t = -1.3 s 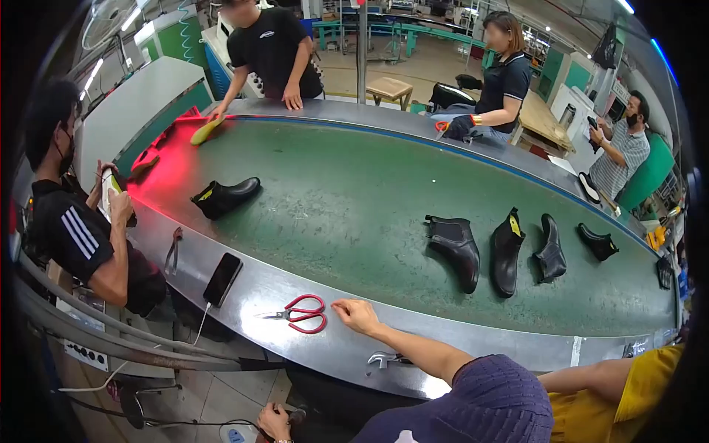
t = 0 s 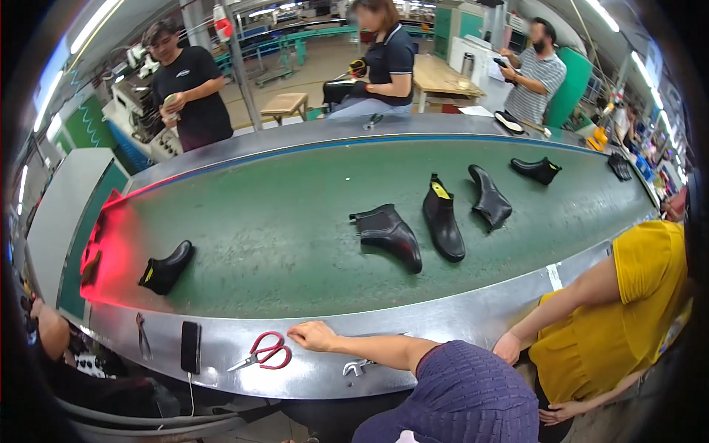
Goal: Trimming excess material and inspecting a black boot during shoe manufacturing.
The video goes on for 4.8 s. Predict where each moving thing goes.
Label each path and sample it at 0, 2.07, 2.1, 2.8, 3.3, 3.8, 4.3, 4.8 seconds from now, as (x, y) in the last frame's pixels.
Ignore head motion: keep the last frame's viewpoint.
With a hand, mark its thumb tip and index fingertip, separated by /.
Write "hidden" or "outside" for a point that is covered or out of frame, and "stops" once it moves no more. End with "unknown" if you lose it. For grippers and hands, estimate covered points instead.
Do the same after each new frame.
left hand: (294, 439)/(287, 440) (281, 440)/(276, 442) stops
right hand: (291, 337)/(290, 334) (449, 231)/(392, 189) (477, 237)/(421, 197) (569, 235)/(553, 220) (624, 216)/(569, 261) (482, 250)/(456, 267) (314, 292)/(292, 302) (338, 349)/(334, 353)

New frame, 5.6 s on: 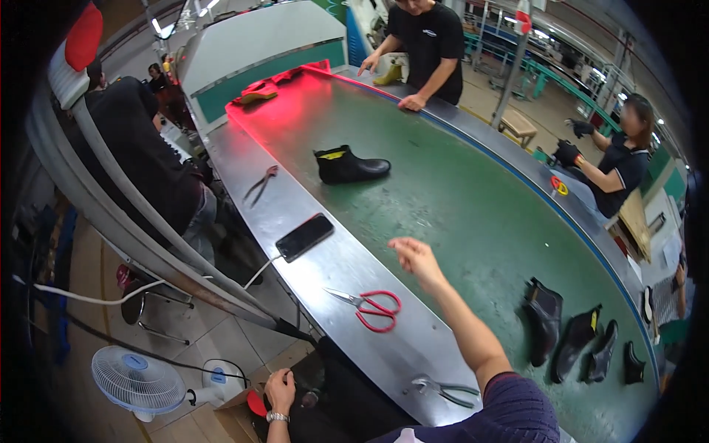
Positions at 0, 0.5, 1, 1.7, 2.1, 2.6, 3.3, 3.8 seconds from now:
black ankle boot: (350, 167) (350, 167) (351, 170) (429, 267) (392, 396) (379, 347) (409, 364) (406, 363)
left hand: (289, 375)/(286, 372) (262, 410)/(262, 408) (286, 362)/(308, 352) outside/(389, 431) (401, 409)/(361, 339) (400, 390)/(352, 327) (397, 399)/(391, 362) (403, 393)/(396, 366)
right hand: (394, 244)/(387, 244) (316, 173)/(326, 154) (340, 163)/(349, 159) (438, 199)/(454, 215) (390, 332)/(417, 339) (414, 364)/(402, 303) (410, 389)/(393, 358) (411, 384)/(397, 362)

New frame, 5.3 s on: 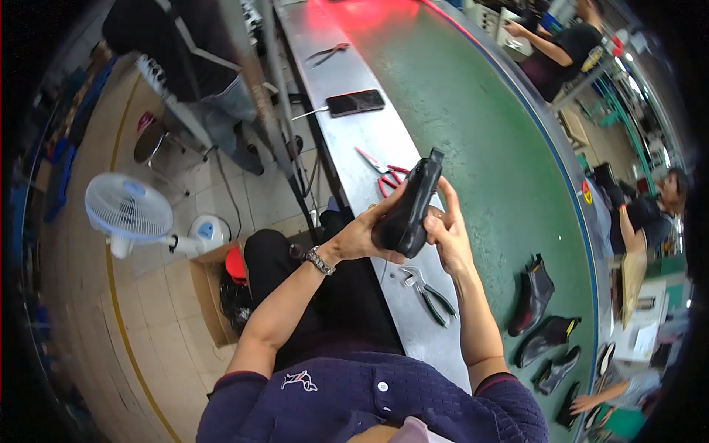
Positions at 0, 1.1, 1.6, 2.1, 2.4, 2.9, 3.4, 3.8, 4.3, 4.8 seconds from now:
black ankle boot: (410, 210) (280, 283) (279, 272) (285, 273) (289, 274) (296, 276) (298, 287) (295, 281) (301, 284) (300, 285)
green-handled lasting pliers: (427, 292) (427, 292) (427, 292) (427, 292) (427, 292) (429, 288) (427, 294) (352, 269) (312, 260) (313, 257)
black tie string: hidden (258, 268) hidden hidden hidden (275, 251) (291, 260) (296, 257) (301, 261) (302, 264)
left hand: (400, 267)/(403, 183) (250, 253)/(274, 255) (254, 245)/(265, 256) (264, 242)/(271, 222) (274, 229)/(285, 216) (280, 235)/(279, 217) (276, 245)/(279, 230) (282, 240)/(279, 223) (288, 235)/(291, 220) (289, 239)/(292, 223)
right hand: (419, 222)/(434, 179) (408, 297)/(420, 275) (407, 289)/(414, 272) (405, 287)/(412, 272) (404, 284)/(411, 270) (410, 291)/(417, 271) (425, 288)/(424, 285) (350, 281)/(353, 252) (313, 263)/(326, 242) (320, 274)/(318, 240)

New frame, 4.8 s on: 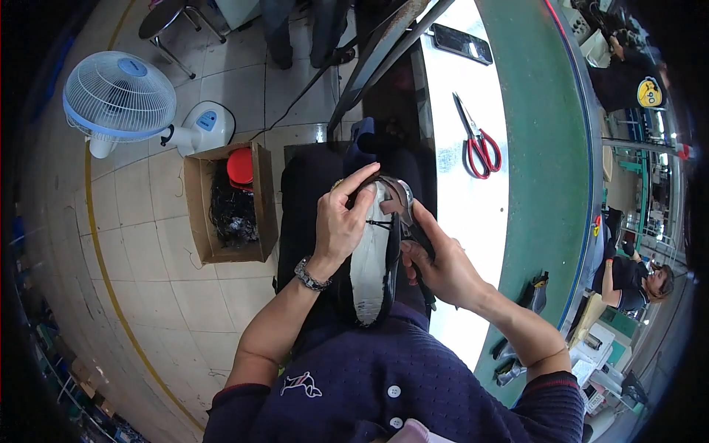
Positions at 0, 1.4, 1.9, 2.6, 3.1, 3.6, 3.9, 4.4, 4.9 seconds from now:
black ankle boot: (371, 249) (369, 250) (370, 253) (356, 242) (396, 217) (452, 193) (456, 194) (457, 229) (374, 234)
green-handled lasting pliers: (408, 227) (422, 188) (394, 195) (458, 200) (474, 236) stops
black tie string: (379, 224) (373, 220) (376, 220) (353, 205) (390, 227) hidden hidden hidden hidden
left hand: (370, 187)/(375, 165) (368, 186)/(368, 168) (365, 196)/(364, 168) (360, 246)/(354, 227) (394, 270)/(387, 211) (417, 241)/(433, 166) (420, 240)/(439, 160) (478, 211)/(457, 156) (358, 205)/(361, 195)
right hand: (407, 247)/(408, 201) (415, 225)/(418, 165) (409, 213)/(398, 160) (453, 226)/(474, 191) (456, 243)/(476, 218) (452, 253)/(487, 211) (452, 250)/(492, 204) (440, 275)/(473, 227) (388, 308)/(415, 255)

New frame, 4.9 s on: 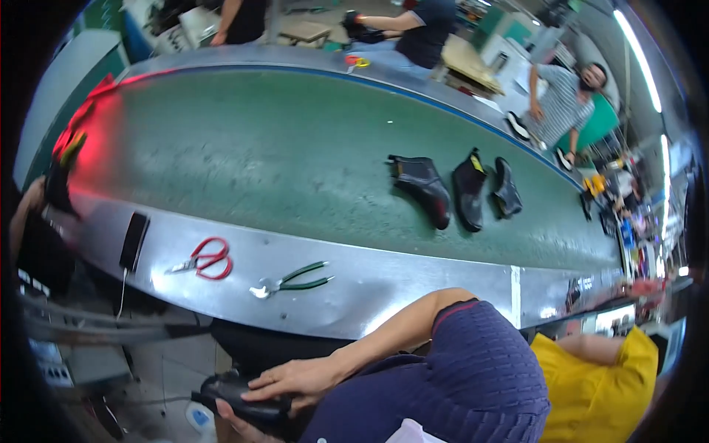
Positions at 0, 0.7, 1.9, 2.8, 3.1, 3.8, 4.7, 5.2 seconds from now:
black ankle boot: (244, 399) (238, 397) (273, 404) (267, 400) (252, 400) (257, 402) (255, 401) (250, 406)
red-handled scissors: (204, 260) (204, 260) (204, 260) (204, 260) (204, 260) (205, 254) (268, 407) (275, 376)
black tie string: hidden hidden hidden hidden (252, 399) (228, 395) (226, 397) (222, 397)
left hand: (228, 396)/(234, 376) (265, 394)/(239, 388) (239, 403)/(253, 403) (255, 417)/(240, 390) (278, 419)/(233, 398) (252, 408)/(247, 392) (252, 412)/(238, 407) (227, 403)/(212, 402)
right hand: (297, 416)/(245, 396) (292, 422)/(294, 397) (286, 421)/(264, 381) (306, 414)/(259, 388) (240, 389)/(217, 365) (223, 251)/(213, 240) (267, 402)/(299, 410) (287, 391)/(303, 380)

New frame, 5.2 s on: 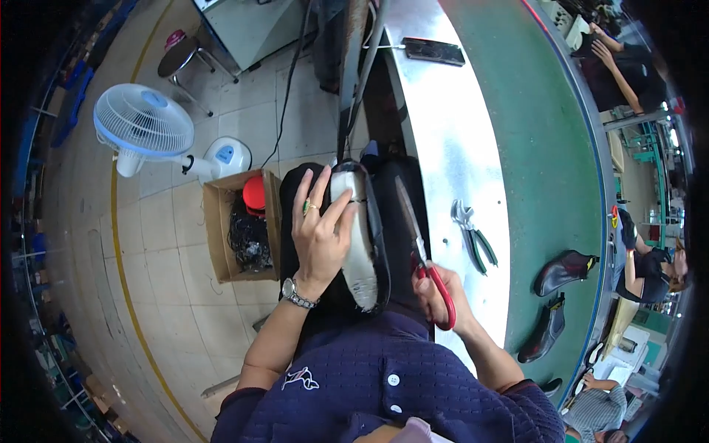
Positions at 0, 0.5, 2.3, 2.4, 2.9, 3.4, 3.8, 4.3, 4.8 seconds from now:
black ankle boot: (360, 238) (364, 243) (390, 221) (397, 205) (409, 182) (402, 180) (400, 186) (401, 183) (396, 179)
green-handled lasting pliers: (473, 235) (473, 235) (486, 249) (491, 246) (474, 240) (450, 200) (446, 203) (450, 197) (455, 159)
red-handled scissors: (425, 264) (460, 185) (472, 177) (472, 177) (472, 177) (472, 177) (472, 177) (472, 177) hidden
black tie string: (357, 200) (310, 218) hidden hidden hidden hidden hidden hidden hidden
left hand: (349, 207)/(343, 189) (279, 228)/(281, 218) (430, 258)/(424, 227) (451, 234)/(440, 212) (427, 164)/(426, 153) (420, 173)/(411, 134) (408, 208)/(416, 157) (408, 205)/(418, 166) (411, 195)/(416, 159)
right hand: (409, 280)/(419, 290) (461, 201)/(474, 185) (480, 245)/(473, 232) (485, 240)/(479, 222) (472, 244)/(474, 215) (449, 211)/(442, 171) (444, 219)/(445, 182) (459, 220)/(455, 182) (456, 188)/(458, 148)

